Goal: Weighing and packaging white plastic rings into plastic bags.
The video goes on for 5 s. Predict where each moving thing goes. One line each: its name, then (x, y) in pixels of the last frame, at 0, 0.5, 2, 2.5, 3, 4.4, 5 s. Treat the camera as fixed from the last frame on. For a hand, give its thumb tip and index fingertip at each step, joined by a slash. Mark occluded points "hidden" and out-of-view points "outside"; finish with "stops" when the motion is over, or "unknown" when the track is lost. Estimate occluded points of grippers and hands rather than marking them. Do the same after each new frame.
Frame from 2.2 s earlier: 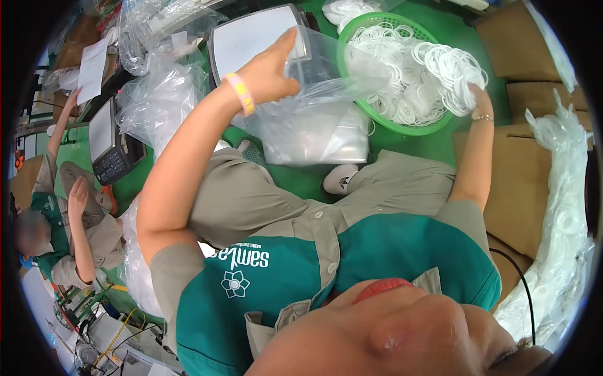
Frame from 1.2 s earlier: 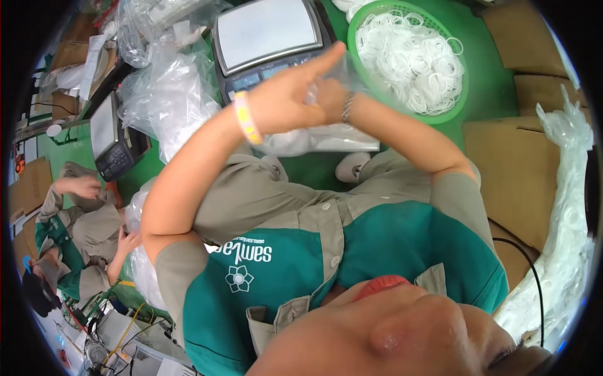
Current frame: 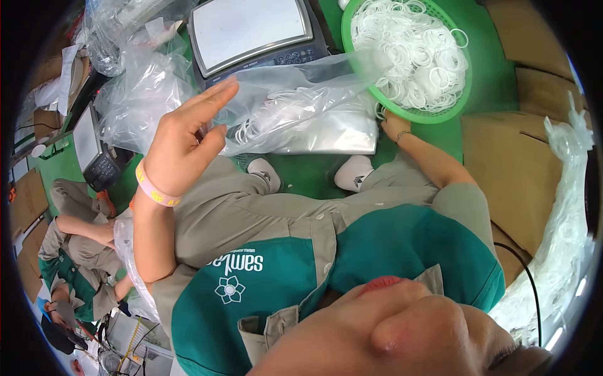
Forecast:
clear plastic bag: (290, 102) (287, 100) (173, 100) (178, 33) (200, 28) (202, 15) (214, 33)
bunch of white plastic rings: (278, 113) (278, 123) (177, 132) (183, 32) (201, 25) (194, 26) (210, 29)
left hand: (217, 130)/(235, 89) (207, 133)/(220, 79) unknown
right hand: (385, 122)/(387, 115) (394, 81)/(396, 56) outside unknown

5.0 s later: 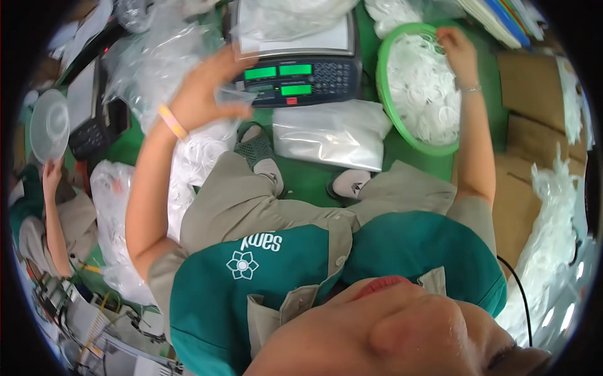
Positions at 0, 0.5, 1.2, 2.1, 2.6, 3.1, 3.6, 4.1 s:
bunch of white plastic rings: hidden hidden (443, 105) (471, 111) (506, 22) (451, 2) outside (308, 78)
left hand: (245, 112)/(256, 57) (180, 131)/(171, 119) (246, 116)/(249, 103) (253, 125)/(256, 112) (258, 126)/(262, 113) (257, 130)/(260, 117) (296, 79)/(263, 11) (297, 70)/(300, 58)
right hand: (443, 36)/(440, 31) (409, 123)/(412, 113) (448, 111)/(447, 108) (474, 111)/(476, 108) (522, 36)/(518, 27) unknown

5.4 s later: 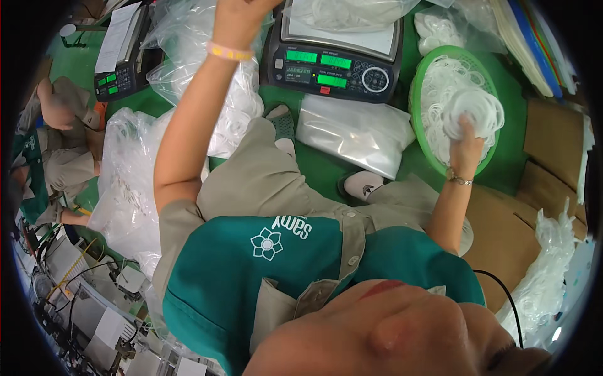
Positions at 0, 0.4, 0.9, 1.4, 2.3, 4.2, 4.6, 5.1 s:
clear plastic bag: (349, 13) (349, 16) (344, 14) (204, 58) (207, 73) stops
bunch of white plastic rings: (473, 114) (460, 110) hidden hidden hidden hidden hidden hidden
clear plastic bag: hidden hidden hidden hidden (350, 130) (345, 129) (151, 80) (99, 147)
left hand: outside outside outside (96, 2)/outside (241, 70)/(235, 50) (311, 117)/(321, 104) (121, 118)/(123, 109) (99, 180)/(104, 175)
right hand: (464, 118)/(466, 107) (452, 120)/(462, 120) (377, 91)/(379, 87) (452, 99)/(454, 97) (367, 153)/(366, 150) (378, 122)/(365, 114) (361, 162)/(357, 129) (386, 144)/(377, 132)

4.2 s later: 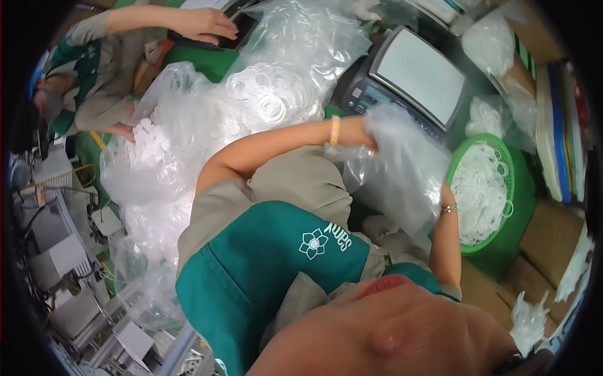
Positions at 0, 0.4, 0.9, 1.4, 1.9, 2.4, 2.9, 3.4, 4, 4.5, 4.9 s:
clear plastic bag: (403, 169) (259, 43) (155, 77) (150, 60) (194, 76) stops
clear plastic bag: hidden (378, 168) (384, 168) (387, 172) (412, 162) (379, 192) (377, 195) (415, 177) (435, 190) (427, 184) (408, 186)
left hand: (375, 148)/(386, 141) (201, 60)/(206, 53) (137, 107)/(142, 106) (156, 81)/(148, 84) (400, 144)/(429, 108) (345, 194)/(358, 192) (345, 188)/(347, 188) (415, 130)/(415, 125) (439, 190)/(458, 144) (452, 165)/(437, 160) (452, 127)/(434, 117)
right hand: (420, 175)/(410, 165) (383, 206)/(390, 176) (411, 198)/(408, 185) (413, 196)/(413, 192) (438, 198)/(433, 181) (405, 189)/(414, 168) (388, 196)/(386, 191) (480, 190)/(449, 178) (463, 221)/(458, 222) (475, 201)/(479, 194) (409, 203)/(412, 207)

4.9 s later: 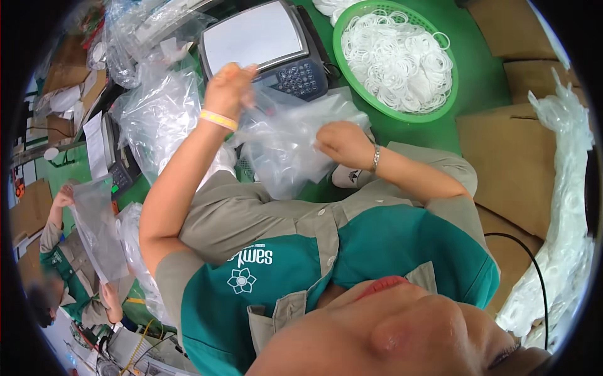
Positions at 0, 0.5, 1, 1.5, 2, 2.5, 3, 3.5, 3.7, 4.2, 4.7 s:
clear plastic bag: (292, 141) (296, 154) (314, 120) (312, 91) (300, 93) (316, 87) (322, 112) (320, 124) (322, 116) (319, 102) (322, 96)
bunch of white plastic rings: hidden hidden hidden (427, 62) (427, 63) (438, 53) (306, 96) (316, 121) (313, 110) (319, 98) (322, 93)
left hand: (259, 67)/(237, 83) (301, 128)/(303, 117) (252, 122)/(267, 117) (250, 122)/(278, 100) (243, 101)/(265, 84) (266, 93)/(292, 69) (286, 119)/(302, 56) (265, 126)/(312, 88) (257, 120)/(289, 107) (274, 116)/(288, 111) (281, 110)/(296, 105)
right hand: (320, 145)/(330, 144) (313, 122)/(312, 111) (366, 85)/(363, 84) (419, 96)/(424, 67) (420, 91)/(421, 72) (440, 57)/(441, 45) (309, 101)/(305, 77) (331, 133)/(321, 122) (382, 70)/(375, 71) (414, 44)/(438, 45) (417, 41)/(419, 35)

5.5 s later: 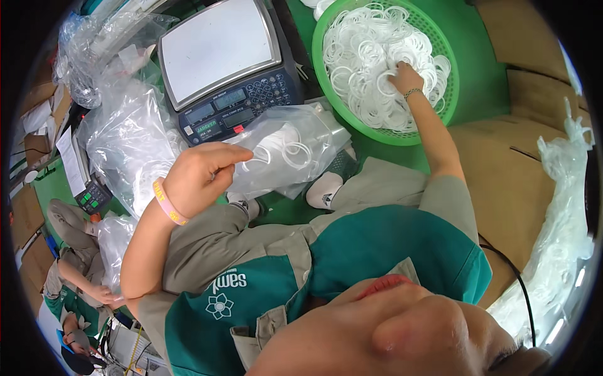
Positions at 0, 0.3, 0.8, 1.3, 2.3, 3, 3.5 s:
clear plastic bag: (287, 149) (279, 152) (270, 152) (268, 139) (184, 137) (160, 74) (152, 97)
bunch of white plastic rings: (280, 148) (274, 149) (269, 149) (268, 143) (188, 156) (167, 92) (151, 109)
bunch of white plastic rings: (407, 61) (415, 75) (410, 73) (422, 50) (201, 147) (174, 83) (156, 100)
left hand: (227, 170)/(247, 158) (217, 173)/(234, 161) (212, 166)/(226, 141) (220, 165)/(223, 104) unknown
right hand: (383, 77)/(394, 66) (402, 71)/(410, 62) (403, 82)/(408, 68) (416, 67)/(414, 58) (233, 74)/(208, 28) (138, 23)/(149, 9) outside

